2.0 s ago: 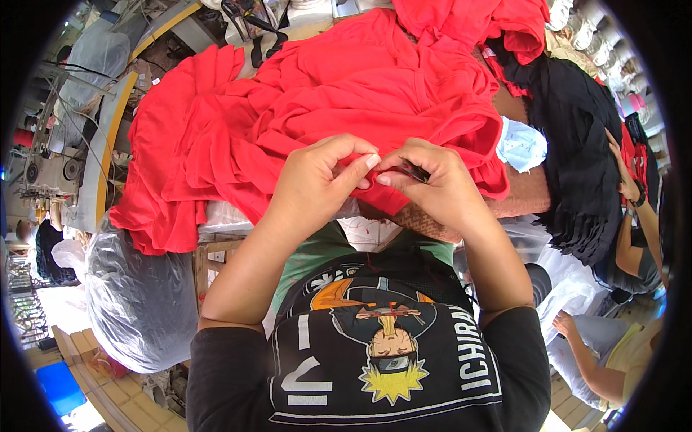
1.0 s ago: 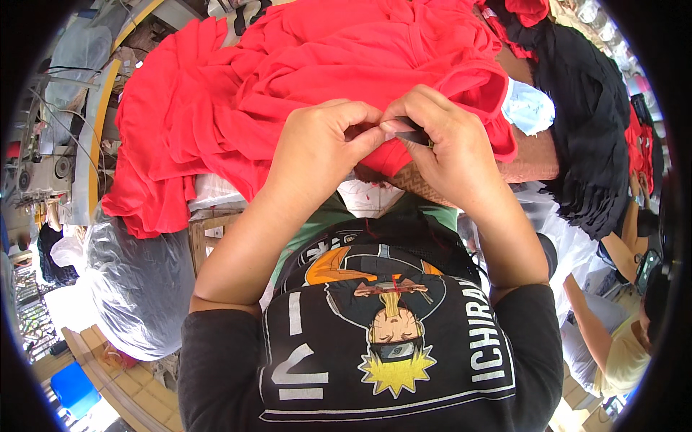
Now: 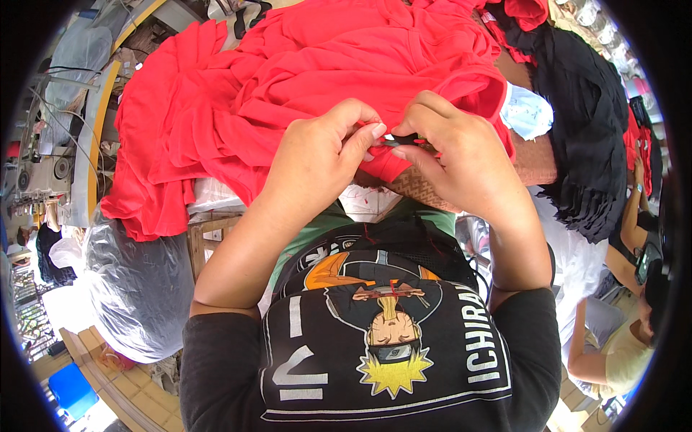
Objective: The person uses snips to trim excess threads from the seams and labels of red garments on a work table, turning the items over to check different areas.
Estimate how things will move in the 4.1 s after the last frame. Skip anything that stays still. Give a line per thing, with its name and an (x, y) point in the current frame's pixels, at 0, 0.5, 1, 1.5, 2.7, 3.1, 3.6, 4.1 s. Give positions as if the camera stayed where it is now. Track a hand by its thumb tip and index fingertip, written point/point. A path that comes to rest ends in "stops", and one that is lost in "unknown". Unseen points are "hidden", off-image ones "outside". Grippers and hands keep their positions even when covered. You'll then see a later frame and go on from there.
thread snips with yellow-green handle: (409, 140) (423, 130) (425, 132) (425, 133) (406, 136) (450, 117) (422, 131) (429, 116)
red garment with dark logo patch: (384, 95) (382, 93) (382, 94) (381, 94) (379, 93) (369, 105) (390, 96) (391, 86)
left hand: (374, 130)/(370, 128) (372, 122)/(366, 122) (361, 139)/(367, 118) (364, 137)/(366, 125) (360, 133)/(363, 131) (317, 224)/(340, 172) (364, 132)/(368, 112) (378, 129)/(375, 102)
right hand: (410, 151)/(413, 134) (410, 141)/(415, 120) (405, 140)/(407, 122) (405, 144)/(409, 124) (399, 148)/(402, 132) (434, 133)/(437, 108) (398, 145)/(392, 128) (394, 121)/(392, 118)

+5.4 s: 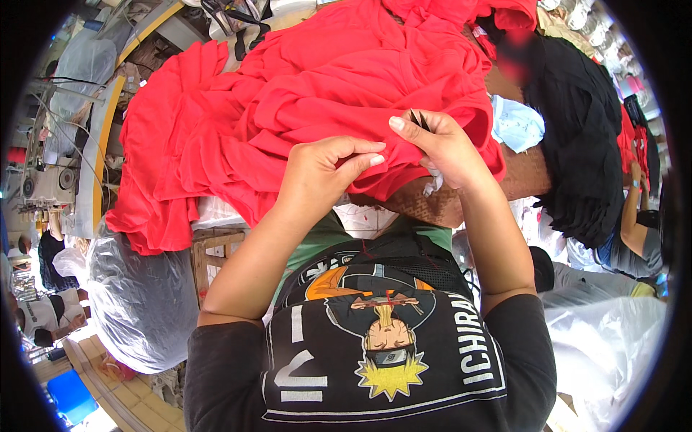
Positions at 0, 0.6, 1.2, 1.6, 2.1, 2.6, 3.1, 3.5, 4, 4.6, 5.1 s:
thread snips with yellow-green handle: (421, 122) (422, 129) (404, 160) (428, 151) (426, 148) (415, 157) (408, 156) (407, 153) (491, 124) (495, 124) (416, 207)
left hand: (373, 163)/(374, 142) (363, 142)/(369, 143) (366, 147)/(370, 147) (367, 153)/(367, 144) (368, 139)/(370, 140) (367, 136)/(364, 136) (374, 140)/(368, 136) (385, 154)/(376, 154) (387, 196)/(373, 195) (373, 213)/(382, 211) (377, 294)/(381, 254)
right hand: (390, 118)/(405, 140) (415, 139)/(418, 123) (406, 169)/(407, 150) (396, 161)/(399, 143) (391, 161)/(397, 144) (424, 168)/(420, 149) (422, 164)/(425, 152) (420, 159)/(420, 146) (479, 130)/(487, 103) (482, 132)/(489, 103) (389, 237)/(403, 211)

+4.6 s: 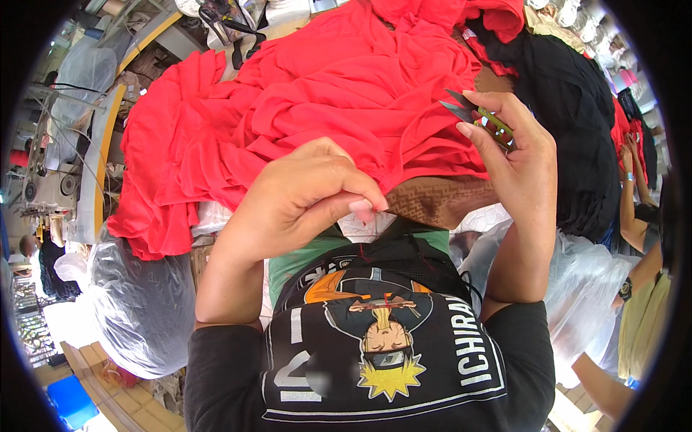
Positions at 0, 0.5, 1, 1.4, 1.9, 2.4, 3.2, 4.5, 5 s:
thread snips with yellow-green handle: (480, 119) (461, 217) (476, 281) (488, 230) (503, 82) (488, 63) (513, 106) (444, 82) (396, 104)
red garment with dark logo patch: (368, 121) (368, 121) (376, 103) (370, 107) (390, 121) (356, 135) (333, 56) (366, 156) (364, 165)
left hand: (363, 208)/(371, 206) (366, 282)/(368, 243) outside outside (359, 137)/(365, 123) (237, 66)/(232, 60) outside (335, 108)/(343, 93) (346, 143)/(350, 133)
right hand: (468, 128)/(474, 99) (381, 232)/(394, 207) (413, 240)/(428, 214) (473, 225)/(472, 193) (481, 83)/(488, 78) (479, 72)/(486, 63) (514, 74)/(513, 57) (417, 112)/(420, 89) (389, 134)/(398, 109)

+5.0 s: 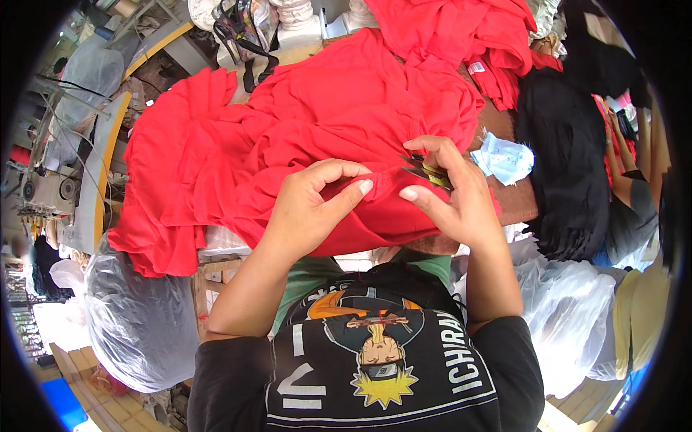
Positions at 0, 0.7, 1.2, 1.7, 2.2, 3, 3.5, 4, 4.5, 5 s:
thread snips with yellow-green handle: (428, 172) (417, 194) (501, 109) (493, 130) (493, 130) (493, 130) (482, 125) (494, 135) (475, 132) (442, 160)
red garment with dark logo patch: (368, 194) (369, 194) (338, 156) (329, 169) (327, 174) (342, 179) (347, 182) (348, 186) stops
left hand: (365, 186)/(368, 176) (372, 198)/(375, 187) (232, 51)/(232, 40) (237, 104)/(235, 90) (219, 105)/(216, 88) (399, 168)/(400, 148) (390, 157)/(391, 151) (389, 155)/(387, 155) (406, 160)/(409, 140) (400, 162)/(399, 150)
right hand: (406, 181)/(415, 156) (406, 200)/(413, 180) (490, 106)/(502, 102) (396, 201)/(435, 208) (414, 164)/(419, 159) (456, 145)/(461, 147) (473, 133)/(484, 130) (499, 140)/(501, 137) (464, 142)/(464, 132) (426, 172)/(441, 164)

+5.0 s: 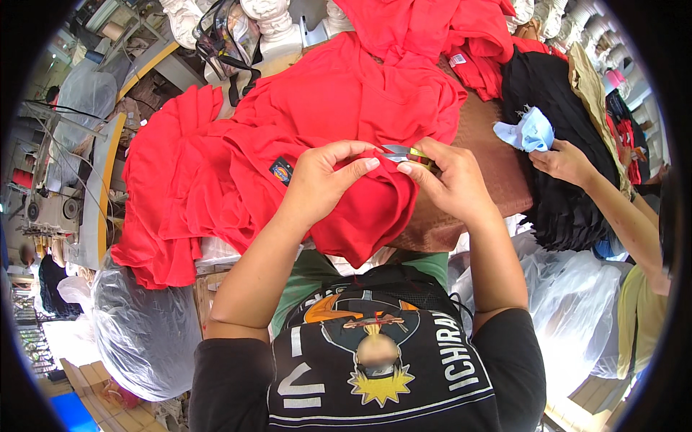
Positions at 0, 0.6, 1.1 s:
thread snips with yellow-green handle: (410, 157) (402, 164) (474, 140)
red garment with dark logo patch: (324, 194) (323, 197) (305, 189)
left hand: (373, 163)/(374, 151) (364, 148)/(369, 137) (253, 159)/(253, 146)
right hand: (399, 170)/(416, 161) (396, 165)/(404, 158) (469, 148)/(479, 133)

